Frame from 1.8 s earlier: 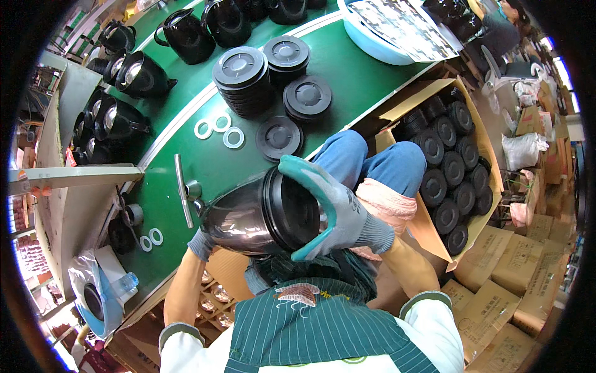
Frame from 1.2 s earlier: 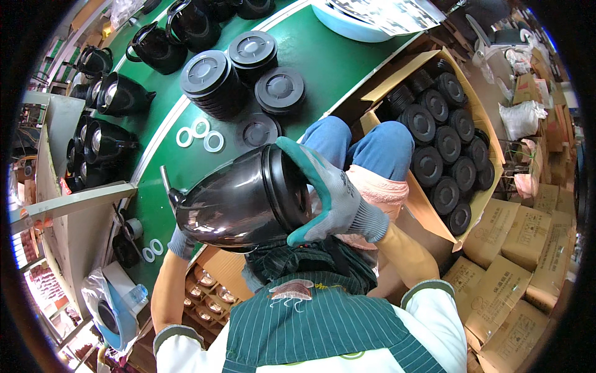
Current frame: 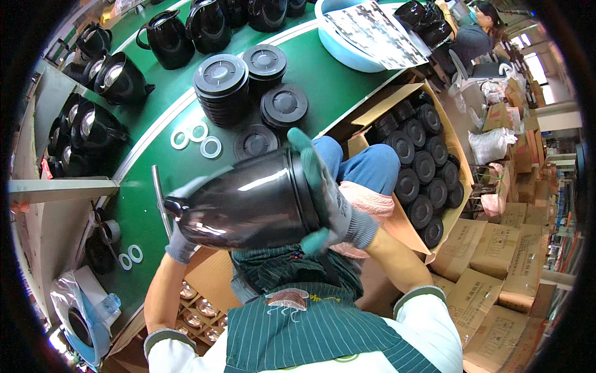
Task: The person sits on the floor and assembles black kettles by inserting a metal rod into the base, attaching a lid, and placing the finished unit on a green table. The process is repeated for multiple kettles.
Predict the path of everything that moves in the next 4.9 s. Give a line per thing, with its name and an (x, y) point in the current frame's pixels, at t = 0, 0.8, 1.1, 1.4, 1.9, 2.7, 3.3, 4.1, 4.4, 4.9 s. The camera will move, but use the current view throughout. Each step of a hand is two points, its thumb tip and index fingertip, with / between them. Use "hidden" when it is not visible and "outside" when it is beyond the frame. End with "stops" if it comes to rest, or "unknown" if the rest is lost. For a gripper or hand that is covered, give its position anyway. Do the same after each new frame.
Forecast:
black kettle: (244, 203) (241, 186) (252, 197) (302, 178) (313, 237) (313, 241) (313, 241) (321, 232) (225, 169) (184, 55)
metal T-handle wrench: (161, 200) (161, 200) (161, 200) (161, 200) (161, 192) (359, 202) (360, 210) (175, 181) stops
round black base lid: (306, 189) (301, 177) (313, 185) (364, 157) (317, 208) (312, 230) (312, 230) (333, 211) hidden hidden
left hand: (200, 191)/(204, 171) (208, 185)/(205, 166) (211, 190)/(212, 175) (286, 209)/(267, 168) (175, 195)/(158, 191) (345, 208)/(341, 187) (398, 186)/(396, 188) (183, 196)/(165, 185) (227, 240)/(161, 192) (185, 63)/(171, 46)
right hand: (308, 234)/(310, 144) (328, 213)/(335, 137) (356, 226)/(360, 146) (385, 180)/(373, 148) (353, 243)/(342, 175) (376, 168)/(353, 156) (302, 297)/(306, 274) (336, 261)/(355, 211) (316, 132)/(290, 118) (315, 156)/(281, 144)

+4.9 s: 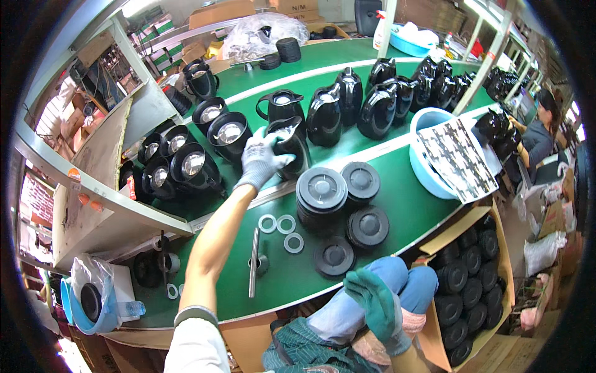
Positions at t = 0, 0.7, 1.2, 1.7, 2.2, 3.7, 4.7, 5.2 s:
black kettle: (290, 147) (291, 135) stops
black kettle: (231, 138) (234, 144) (221, 230) (274, 318) (270, 319) (315, 329) (302, 339) (318, 326)
round black base lid: (334, 256) (334, 256) (334, 256) (334, 256) (333, 253) (368, 315) (347, 354) (375, 336)
left hand: (290, 158)/(280, 135) (240, 158)/(236, 141) (200, 260)/(209, 245) (239, 304)/(241, 282) (276, 323)/(272, 296) (279, 322)/(289, 306) (293, 316)/(311, 308) (299, 316)/(312, 301)
right hand: (384, 293)/(359, 271) (321, 325)/(310, 304) (273, 287)/(256, 247) (306, 353)/(317, 332) (315, 267)/(344, 240) (365, 322)/(362, 300) outside/(329, 357) (359, 368)/(390, 316)

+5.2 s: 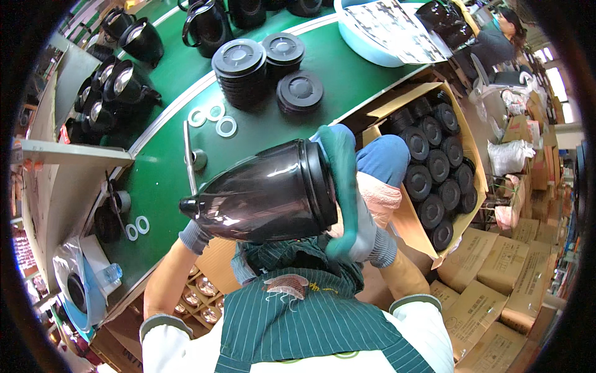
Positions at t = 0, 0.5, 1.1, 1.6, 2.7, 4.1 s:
black kettle: (256, 194) (255, 199) (249, 205) (253, 203) (249, 203) (281, 183)
round black base lid: (322, 185) (317, 192) (268, 192) (301, 201) (319, 212) (356, 181)
left hand: (242, 197)/(253, 179) (229, 195)/(235, 175) (242, 190)/(262, 180) (237, 187)/(252, 179) (262, 202)/(270, 167) (237, 173)/(242, 150)
right hand: (317, 236)/(332, 152) (310, 228)/(310, 151) (291, 248)/(270, 163) (298, 252)/(287, 155) (300, 268)/(294, 206) (321, 224)/(346, 161)

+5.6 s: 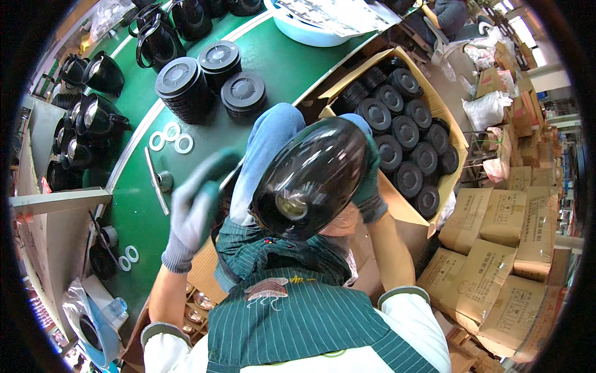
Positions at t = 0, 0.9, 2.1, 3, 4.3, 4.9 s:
black kettle: (309, 177) (291, 221) (291, 221) (291, 221) (285, 174) (231, 152)
metal T-handle wrench: (158, 181) (317, 165) (285, 168) (288, 184) (156, 178) (156, 178)
left hand: (214, 194)/(213, 161) (299, 186)/(284, 166) (272, 151)/(288, 122) (295, 144)/(303, 136) (231, 211)/(208, 179) (224, 211)/(180, 193)
right hand: (336, 161)/(342, 137) (344, 132)/(314, 122) (349, 166)/(349, 202) (310, 254)/(310, 207) (339, 173)/(334, 154) (305, 157)/(275, 152)

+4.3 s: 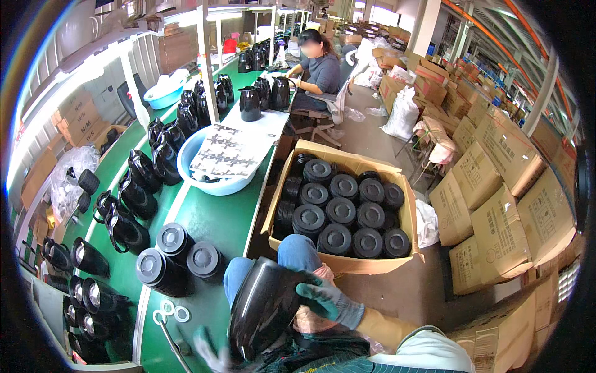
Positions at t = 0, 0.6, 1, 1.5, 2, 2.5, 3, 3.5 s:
black kettle: (264, 308) (218, 311) (89, 252) (110, 252) (112, 246) stops
black kettle: (90, 258) (90, 258) (90, 258) (90, 258) (81, 249) (90, 301) (207, 371) (214, 316)
left hand: (242, 349)/(212, 335) (234, 351)/(198, 350) (100, 262)/(81, 259) (110, 246)/(96, 242) (87, 259)/(80, 248) (98, 325)/(86, 306) outside (218, 354)/(191, 341)
right hand: (299, 287)/(289, 274) (269, 290)/(248, 296) (230, 290)/(221, 306) (206, 288)/(205, 302) (212, 292)/(211, 304) (199, 323)/(168, 299) (226, 358)/(207, 347) (233, 319)/(216, 293)

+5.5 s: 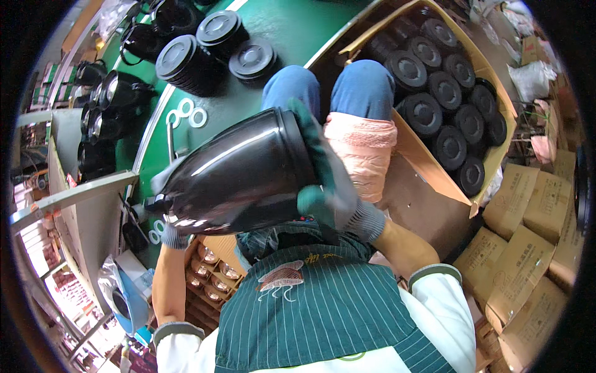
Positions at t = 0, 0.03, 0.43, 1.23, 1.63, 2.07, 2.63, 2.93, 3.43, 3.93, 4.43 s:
black kettle: (237, 177) (232, 177) (228, 182) (216, 169) (278, 146) (300, 184) (322, 189) stops
metal T-handle wrench: (171, 145) (171, 145) (171, 145) (171, 145) (171, 145) (179, 147) (322, 121) (316, 130) (310, 132) (304, 114) (287, 153)
round black base lid: (302, 149) (302, 143) (288, 165) (284, 124) (293, 136) (303, 149) (326, 161) stops
left hand: (202, 176)/(197, 150) (197, 177)/(192, 152) (187, 177)/(187, 160) (173, 171)/(165, 155) (243, 191)/(224, 156) (189, 147)/(175, 141) (319, 153)/(298, 112) (318, 154)/(292, 120) (300, 148)/(296, 99) (360, 197)/(320, 115) (286, 115)/(298, 101)
right hand: (290, 234)/(295, 117) (292, 224)/(294, 119) (299, 224)/(296, 118) (283, 152)/(277, 110) (320, 98)/(304, 69) (350, 126)/(323, 90) (336, 78)/(311, 74) (316, 96)/(298, 96) (330, 90)/(310, 84) (299, 106)/(286, 98) (379, 137)/(347, 150)

